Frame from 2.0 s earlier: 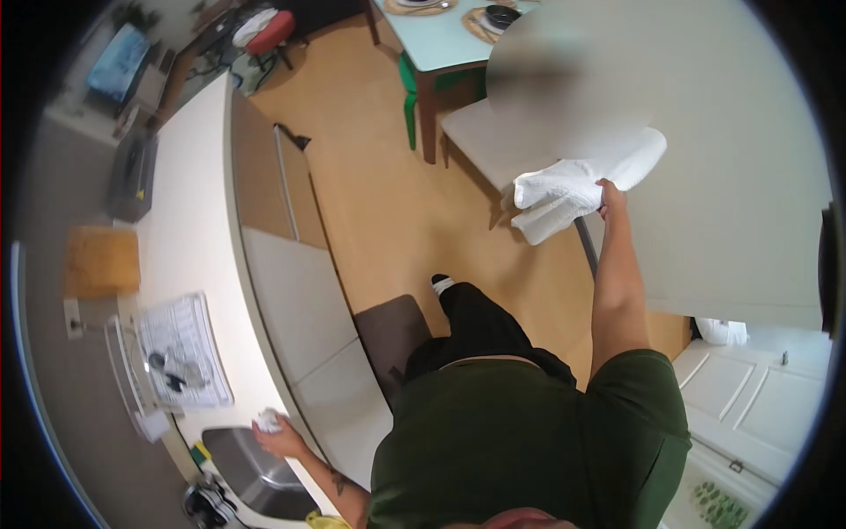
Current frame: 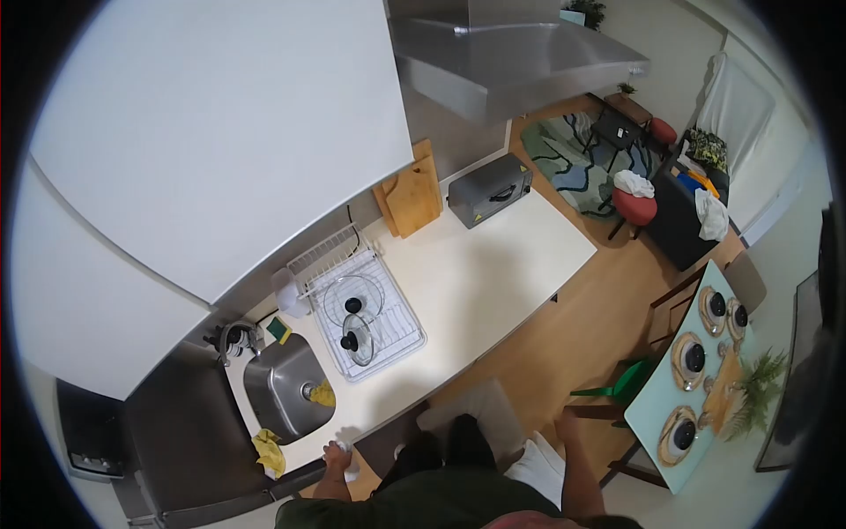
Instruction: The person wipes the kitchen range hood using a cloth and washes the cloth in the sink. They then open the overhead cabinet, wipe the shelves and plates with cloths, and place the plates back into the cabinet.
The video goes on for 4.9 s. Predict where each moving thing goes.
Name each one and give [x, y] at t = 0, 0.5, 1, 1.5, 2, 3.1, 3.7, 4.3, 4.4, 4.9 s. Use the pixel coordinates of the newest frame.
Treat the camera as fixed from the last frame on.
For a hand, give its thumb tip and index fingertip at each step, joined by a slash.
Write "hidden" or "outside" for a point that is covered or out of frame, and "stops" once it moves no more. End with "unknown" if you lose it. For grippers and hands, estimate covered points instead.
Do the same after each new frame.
white cleaning cloth: [346, 454] [352, 370] [469, 311] [505, 19] [397, 21] [613, 42] [363, 25] [502, 30] [560, 29] [489, 40]
left hand: [352, 448]/[333, 441] [351, 360]/[350, 354] [405, 276]/[416, 263] [460, 30]/[451, 29] [348, 136]/[348, 143] [368, 265]/[372, 273] [336, 332]/[344, 340] [338, 199]/[339, 213] [348, 172]/[348, 186] [354, 105]/[353, 125]
right hand: [549, 427]/[553, 426] [351, 390]/[352, 344] [473, 300]/[478, 280] [528, 45]/[539, 4] [401, 24]/[392, 16] [606, 47]/[607, 44] [368, 27]/[365, 27] [500, 39]/[482, 33] [554, 36]/[545, 33] [478, 60]/[468, 49]

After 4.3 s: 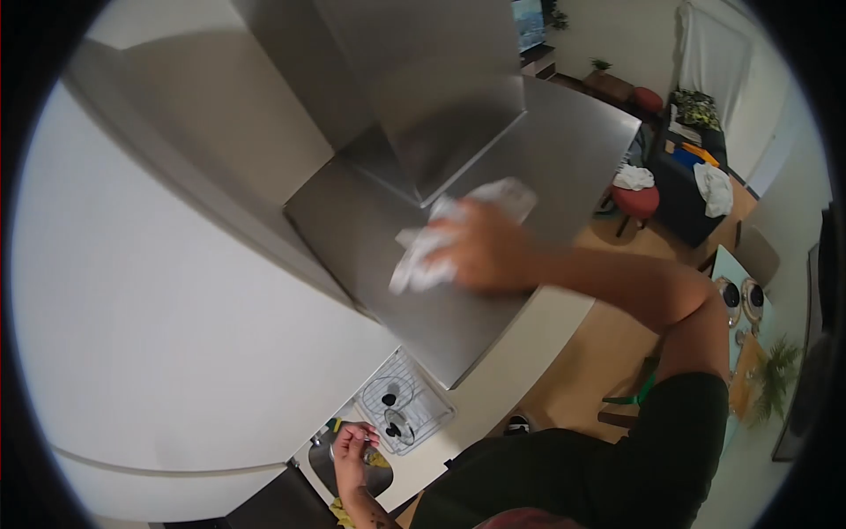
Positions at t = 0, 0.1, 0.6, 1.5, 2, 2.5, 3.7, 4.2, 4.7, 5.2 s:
white cleaning cloth: [456, 234] [527, 148] [444, 258] [531, 91] hidden hidden [594, 189] [401, 363] [509, 446] [577, 467]
left hand: [360, 431]/[364, 434] [360, 419]/[364, 422] [347, 408]/[352, 412] [350, 295]/[342, 306] [351, 298]/[343, 307] [350, 297]/[341, 305] [364, 476]/[364, 479] [402, 501]/[403, 503] [408, 517]/[412, 520] [484, 463]/[476, 451]
right hand: [455, 256]/[433, 249] [522, 164]/[510, 158] [435, 310]/[423, 289] [533, 91]/[513, 75] [491, 93]/[477, 85] [498, 89]/[487, 81] [605, 175]/[587, 166] [400, 383]/[387, 361] [513, 452]/[514, 441] [574, 460]/[576, 456]

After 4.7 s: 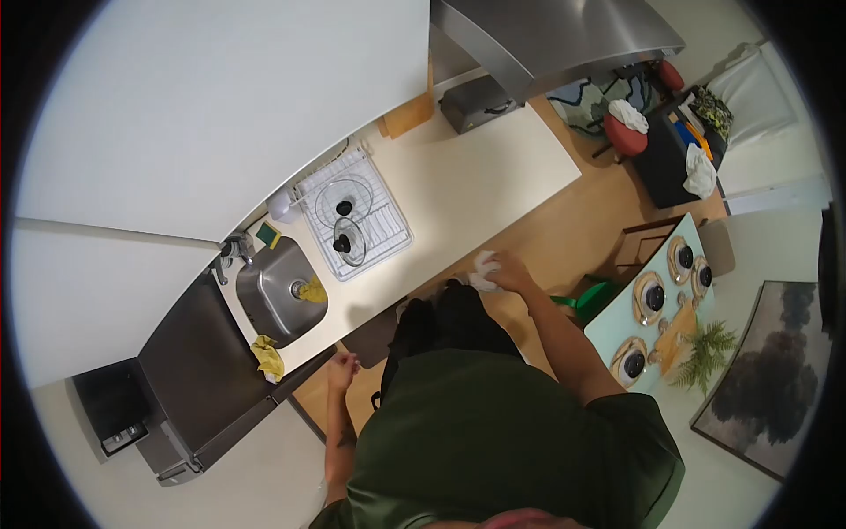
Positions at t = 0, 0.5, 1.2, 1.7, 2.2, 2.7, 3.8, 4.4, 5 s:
white cleaning cloth: [485, 271] [533, 331] [405, 295] [289, 349] [294, 314] [277, 296] [420, 308] [261, 310] [263, 296]
yellow cleaning cloth: [267, 357] [267, 357] [267, 357] [267, 357] [262, 352] [252, 374] [400, 267] stops
left hand: [350, 350]/[353, 355] [446, 292]/[437, 279] [333, 335]/[334, 328] [286, 371]/[273, 366] [276, 362]/[262, 356] [238, 384]/[237, 378] [356, 297]/[354, 278] [258, 307]/[256, 308] [250, 286]/[247, 283]
right hand: [489, 278]/[490, 267] [531, 322]/[532, 320] [408, 285]/[404, 281] [287, 344]/[284, 337] [290, 298]/[287, 301] [274, 285]/[275, 284] [429, 310]/[429, 299] [250, 271]/[251, 268] [246, 263]/[246, 266]

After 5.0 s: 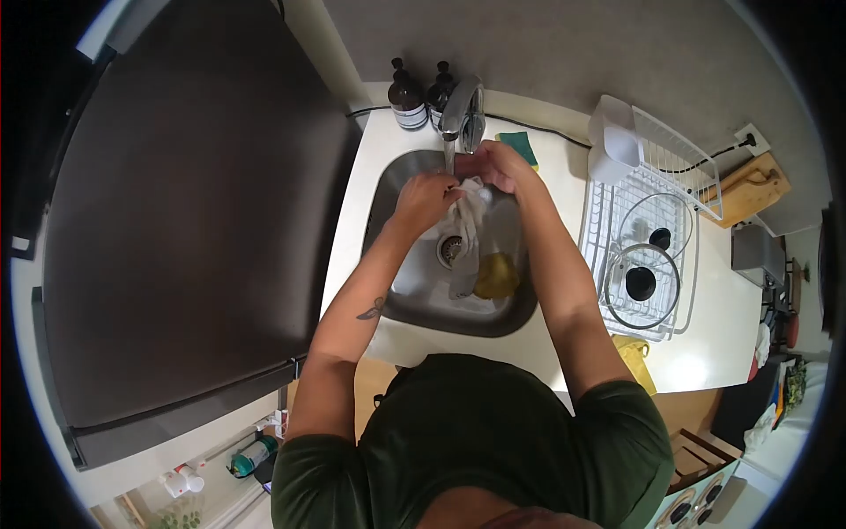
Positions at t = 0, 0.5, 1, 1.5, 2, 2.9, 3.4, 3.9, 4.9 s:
white cleaning cloth: [464, 227] [440, 210] [455, 202] [445, 214] [468, 218] [435, 138] [445, 128] [434, 163] [459, 221]
left hand: [462, 193]/[454, 182] [425, 163]/[431, 163] [432, 185]/[445, 189] [415, 230]/[412, 222] [464, 206]/[461, 205] [416, 95]/[432, 93] [427, 89]/[444, 87] [427, 130]/[442, 132] [446, 244]/[438, 240]
right hand: [472, 154]/[463, 157] [434, 172]/[437, 163] [450, 180]/[450, 185] [457, 172]/[466, 178] [454, 189]/[458, 195] [437, 61]/[445, 67] [437, 69]/[446, 79] [499, 95]/[491, 95] [471, 177]/[483, 189]

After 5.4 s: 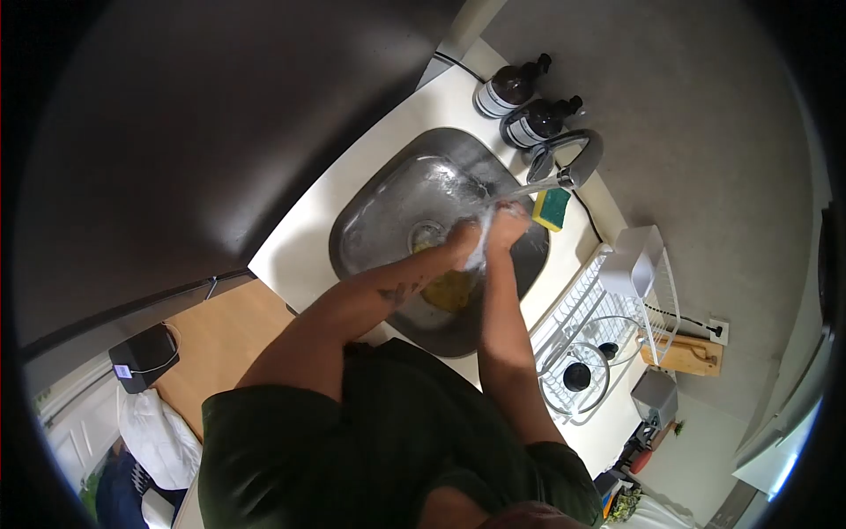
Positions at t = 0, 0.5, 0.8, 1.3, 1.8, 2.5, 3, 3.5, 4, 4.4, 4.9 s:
white cleaning cloth: [485, 231] [471, 222] [460, 212] [477, 227] [466, 237] [468, 251] [488, 261] [457, 245] [448, 256] [422, 224] [379, 259]
left hand: [483, 210]/[491, 220] [496, 208]/[487, 207] [430, 205]/[432, 175] [462, 224]/[477, 200] [457, 226]/[470, 209] [480, 207]/[457, 223] [530, 193]/[515, 170] [453, 245]/[463, 228] [462, 260]/[456, 261] [423, 249]/[415, 225] [368, 279]/[378, 238]
right hand: [488, 201]/[487, 211] [462, 228]/[474, 212] [483, 231]/[483, 205] [493, 217]/[473, 212] [447, 240]/[459, 216] [470, 258]/[479, 242] [482, 271]/[490, 257] [468, 253]/[470, 240] [477, 232]/[475, 214] [420, 274]/[438, 259] outside

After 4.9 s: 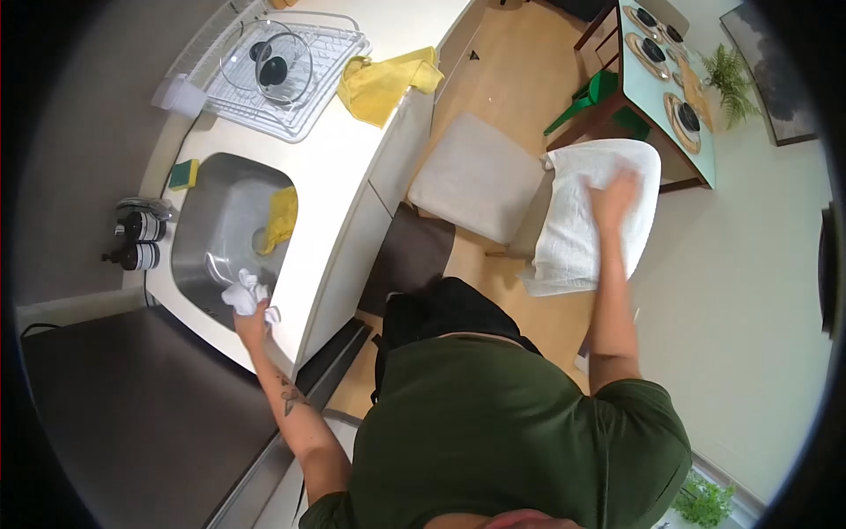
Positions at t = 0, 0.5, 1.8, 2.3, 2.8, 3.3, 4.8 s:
white cleaning cloth: [247, 295] [253, 294] [314, 102] outside hidden hidden outside
beige chair draped with a white towel: [531, 201] [533, 208] [514, 238] [514, 238] hidden hidden hidden
left hand: [260, 299]/[238, 300] [270, 297]/[243, 309] [346, 122]/[318, 110] unknown
right hand: [575, 181]/[608, 160] [617, 247]/[640, 239] [587, 209]/[612, 183] outside unknown

